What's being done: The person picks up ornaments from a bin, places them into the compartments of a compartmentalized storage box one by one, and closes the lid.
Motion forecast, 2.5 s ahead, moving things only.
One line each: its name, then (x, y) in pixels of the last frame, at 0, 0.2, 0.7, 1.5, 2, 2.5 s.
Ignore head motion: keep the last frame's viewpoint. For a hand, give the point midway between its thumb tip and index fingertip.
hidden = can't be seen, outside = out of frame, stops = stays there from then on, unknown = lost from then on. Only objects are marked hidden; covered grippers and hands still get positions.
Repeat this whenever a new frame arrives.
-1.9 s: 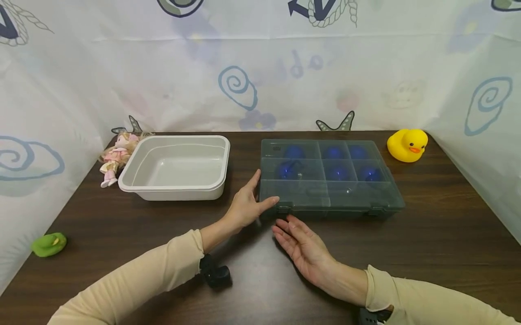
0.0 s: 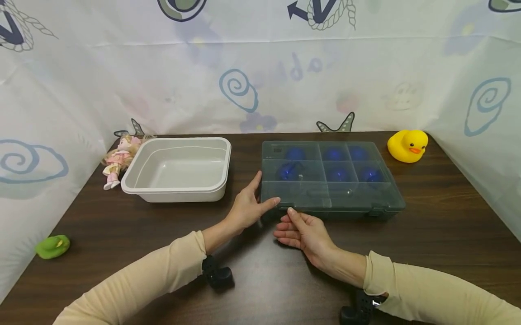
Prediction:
left hand: (262, 184) (262, 184) (294, 173) (358, 204) stops
right hand: (278, 213) (277, 214) (309, 228) (373, 217) (370, 216) (369, 215)

